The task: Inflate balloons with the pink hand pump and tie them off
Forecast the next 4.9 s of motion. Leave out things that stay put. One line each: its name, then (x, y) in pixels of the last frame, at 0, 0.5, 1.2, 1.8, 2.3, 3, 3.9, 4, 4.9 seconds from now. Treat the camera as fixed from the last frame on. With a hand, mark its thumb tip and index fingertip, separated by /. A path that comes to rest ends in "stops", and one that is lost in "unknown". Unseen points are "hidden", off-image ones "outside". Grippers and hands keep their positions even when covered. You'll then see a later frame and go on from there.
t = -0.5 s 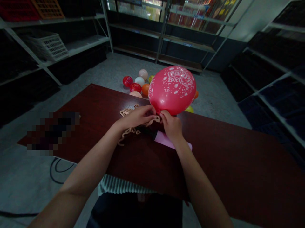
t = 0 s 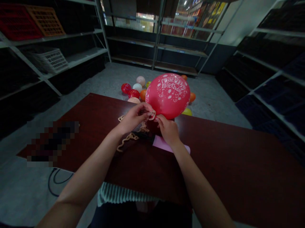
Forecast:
red Happy Birthday balloon: (168, 96) (164, 96) (150, 95) (156, 97) (145, 97) (166, 99) (186, 93) (175, 93) (163, 84)
beige string: (137, 131) (144, 131) (163, 113) (165, 115) (162, 117) (151, 119) (152, 116) (151, 115) (160, 124)
left hand: (154, 114)/(153, 112) (164, 119)/(168, 111) (160, 120)/(166, 119) (162, 126)/(165, 124) (160, 125)/(163, 123) (152, 104)/(154, 108) (148, 102)/(149, 103) (144, 100)/(145, 101) (156, 111)/(157, 112)
right hand: (157, 119)/(154, 118) (159, 118)/(155, 118) (159, 118)/(155, 120) (163, 114)/(154, 115) (162, 115)/(158, 115) (150, 125)/(149, 122) (151, 124)/(153, 131) (154, 124)/(157, 131) (160, 114)/(158, 114)

